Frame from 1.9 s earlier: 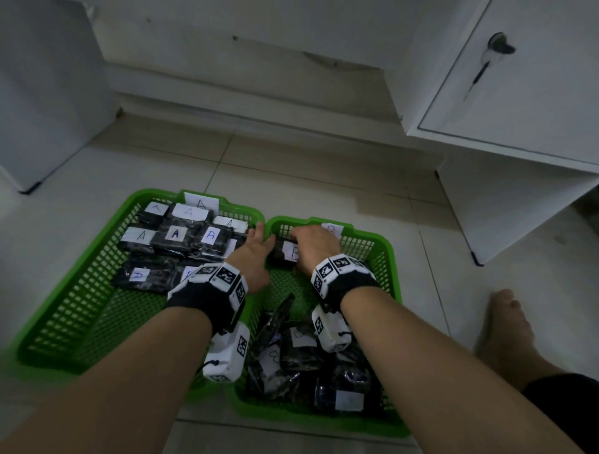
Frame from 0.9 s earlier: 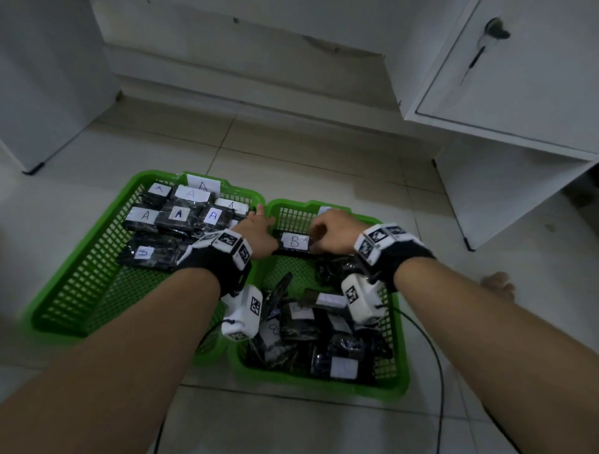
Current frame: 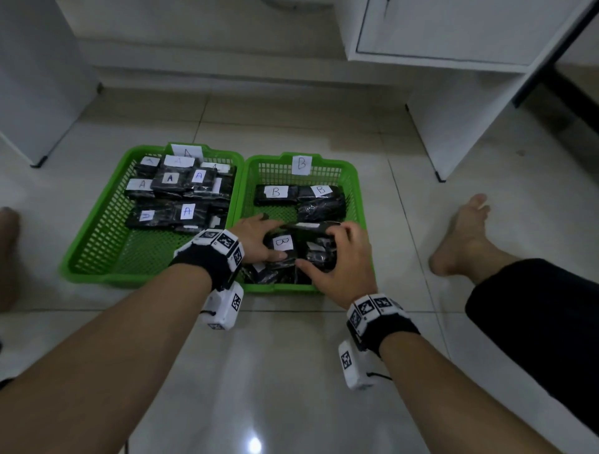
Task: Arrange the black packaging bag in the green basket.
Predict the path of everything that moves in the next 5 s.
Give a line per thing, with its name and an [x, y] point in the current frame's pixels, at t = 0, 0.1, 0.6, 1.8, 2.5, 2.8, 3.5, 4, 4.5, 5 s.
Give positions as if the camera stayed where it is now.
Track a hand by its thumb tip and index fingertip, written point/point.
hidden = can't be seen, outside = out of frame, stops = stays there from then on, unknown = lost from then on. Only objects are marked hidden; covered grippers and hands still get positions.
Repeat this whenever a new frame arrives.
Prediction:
black packet with B label: [320, 195] [320, 195] [320, 195] [320, 195] [304, 181] [320, 183] hidden hidden hidden [320, 192]
wide black packet with B label: [283, 245] [283, 245] [281, 231] [238, 186] [271, 184] [277, 190] [295, 175] [299, 163] [316, 197] [318, 215]
black packet with faint B label: [311, 227] [311, 227] [328, 226] [273, 209] [280, 209] stops
left hand: [284, 258]/[281, 222] [286, 259]/[281, 222] [283, 226]/[274, 220] [227, 190]/[241, 188] [262, 184]/[268, 189] [268, 186]/[273, 189] [275, 172]/[283, 171] [276, 161]/[277, 161] [258, 184]/[257, 160] [259, 184]/[258, 159]
right hand: [300, 260]/[327, 245] [302, 258]/[329, 254] [353, 228]/[346, 229] [289, 216]/[284, 193] [321, 196]/[310, 175] [337, 195]/[337, 176] [296, 206]/[310, 173] [303, 185]/[306, 149] [332, 201]/[325, 185] [325, 218]/[326, 209]

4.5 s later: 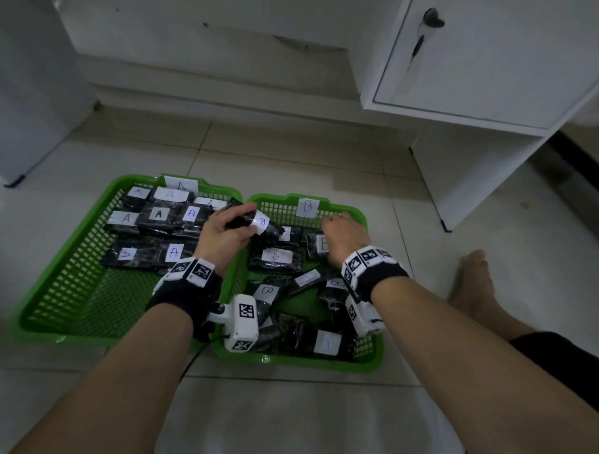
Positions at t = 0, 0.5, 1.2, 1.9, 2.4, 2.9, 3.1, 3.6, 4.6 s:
wide black packet with B label: [318, 244] [318, 263] [315, 259] [321, 260] stops
rounded black packet with B label: [257, 223] [255, 224] [254, 225] [247, 223] [318, 233] [280, 257] [256, 259] [278, 304] [287, 268]
black packet with B label: hidden hidden hidden hidden hidden hidden [312, 298] [336, 283] [320, 234]
left hand: [257, 230]/[258, 205] [258, 230]/[259, 204] [257, 229]/[259, 204] [248, 226]/[255, 205] [280, 241]/[286, 224] [266, 227]/[252, 219] [245, 229]/[233, 228] [282, 267]/[248, 276] [298, 276]/[278, 249]
right hand: [336, 250]/[328, 231] [327, 267]/[328, 256] [322, 261]/[318, 249] [296, 264]/[301, 242] [315, 251]/[322, 220] [319, 287]/[317, 265] [316, 295]/[323, 283] [348, 273]/[341, 256] [330, 245]/[331, 227]

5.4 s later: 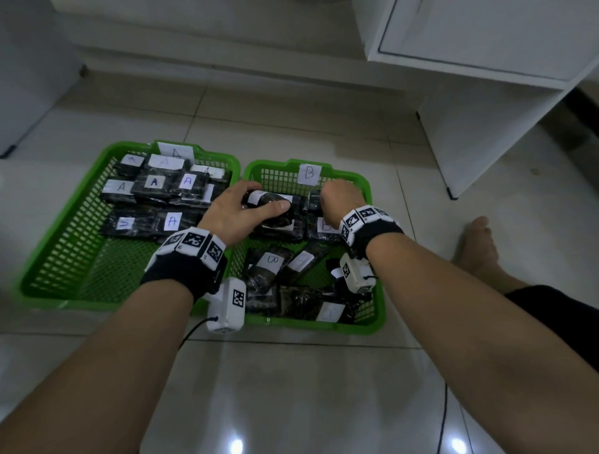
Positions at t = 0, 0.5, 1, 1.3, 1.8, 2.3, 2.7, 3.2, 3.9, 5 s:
rounded black packet with B label: [265, 201] [262, 201] [285, 219] [326, 261] [303, 273] stops
black packet with B label: [316, 201] [333, 206] stops
flat black packet with white label: [301, 262] [301, 262] [327, 246] [369, 236] [329, 241] [326, 267] [318, 232] [297, 192] [273, 202] [281, 206]
left hand: [286, 200]/[263, 186] [264, 181]/[257, 190] [292, 190]/[279, 205] [301, 264]/[302, 263] [269, 289]/[281, 242] [286, 285]/[308, 257] [300, 228]/[299, 213] [255, 216]/[255, 191] [237, 226]/[253, 192] [263, 260]/[278, 256]
right hand: [333, 207]/[330, 209] [323, 267]/[310, 246] [343, 274]/[341, 235] [374, 258]/[383, 232] [327, 274]/[334, 238] [332, 293]/[328, 268] [316, 262]/[314, 220] [292, 216]/[304, 189] [280, 213]/[292, 196] [344, 291]/[343, 269]

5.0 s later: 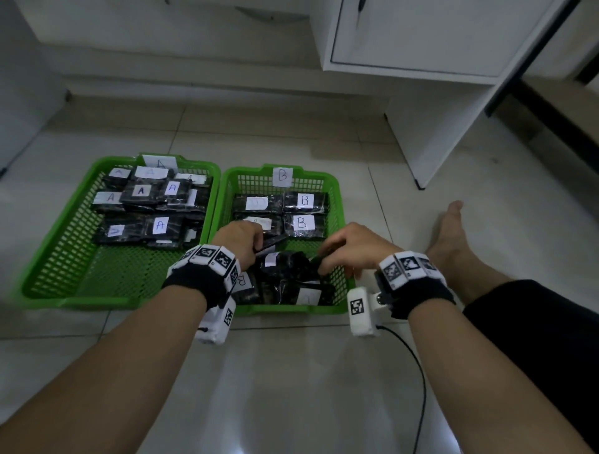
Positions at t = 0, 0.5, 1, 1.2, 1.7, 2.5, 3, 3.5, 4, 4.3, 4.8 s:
rounded black packet with B label: [281, 263] [315, 226] [319, 206] [329, 200] [321, 209] [328, 205] [284, 200] [293, 199] [303, 192] [299, 217] [299, 222]
glossy black packet with B label: [270, 245] [264, 225] [252, 202] [257, 195] [269, 206] [269, 197] hidden hidden hidden [257, 196] [257, 196]
left hand: [245, 253]/[259, 248] [238, 223]/[249, 209] [256, 225]/[263, 214] [267, 211]/[270, 208] [266, 218]/[267, 198] [273, 196]/[267, 183] [281, 198]/[290, 182] [280, 174]/[285, 183] [279, 200]/[282, 173] [268, 224]/[269, 214] [270, 225]/[268, 219]
right hand: [318, 273]/[317, 254] [326, 246]/[319, 215] [320, 228]/[322, 209] [327, 212]/[330, 206] [317, 229]/[324, 212] [322, 224]/[337, 211] [313, 221]/[318, 203] [314, 203]/[308, 208] [312, 195]/[308, 199] [317, 222]/[313, 218] [317, 224]/[311, 220]

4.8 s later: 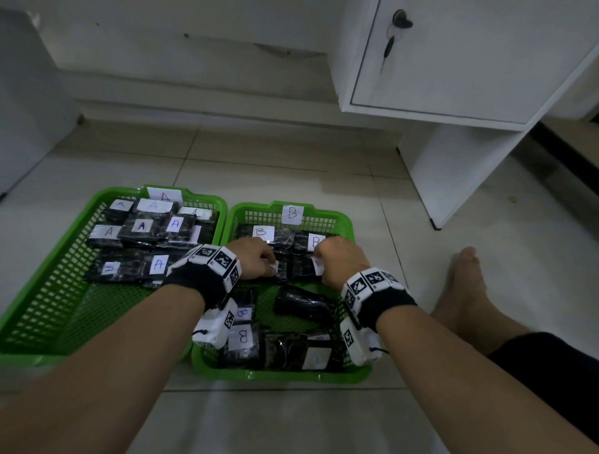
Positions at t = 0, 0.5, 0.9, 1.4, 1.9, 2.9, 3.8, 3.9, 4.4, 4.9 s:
rounded black packet with narrow label: [305, 304] [305, 304] [305, 304] [298, 314] [306, 309] [284, 281] [301, 295] [300, 293] [305, 292] [309, 294]
small black packet with B label: [244, 307] [244, 307] [244, 307] [244, 307] [244, 307] [244, 307] [244, 307] [244, 307] [245, 298] [245, 289]
left hand: [277, 270]/[276, 261] [276, 267]/[276, 261] [269, 266]/[272, 263] [252, 280]/[256, 279] [287, 299]/[289, 295] [286, 273]/[285, 255] [224, 288]/[237, 271] [227, 285]/[238, 270] [240, 305]/[249, 291] [238, 273]/[242, 254]
right hand: [328, 269]/[322, 263] [323, 286]/[321, 261] [324, 283]/[321, 272] [317, 336]/[317, 305] [322, 332]/[319, 295] [290, 307]/[277, 259] [317, 290]/[311, 281] [318, 290]/[312, 280] [318, 305]/[321, 282] [310, 294]/[319, 280]

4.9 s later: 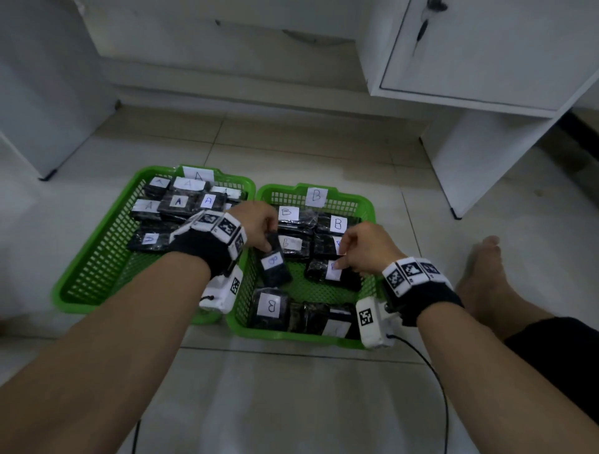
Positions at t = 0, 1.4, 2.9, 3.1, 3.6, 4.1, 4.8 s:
small black packet with B label: [273, 262] hidden [286, 239] stops
squarish black packet with B label: [271, 308] [271, 308] [284, 207] [280, 205] [283, 201] [283, 197] [311, 203]
left hand: [267, 246]/[271, 230] [272, 266]/[283, 265] [271, 199]/[281, 193] [266, 199]/[271, 192] [270, 202]/[270, 194] [271, 204]/[268, 191] [316, 232]/[309, 213]
right hand: [334, 270]/[342, 257] [310, 268]/[307, 264] [348, 224]/[346, 196] [348, 223]/[345, 208] [342, 228]/[345, 212] [351, 216]/[346, 208] [311, 204]/[317, 189]

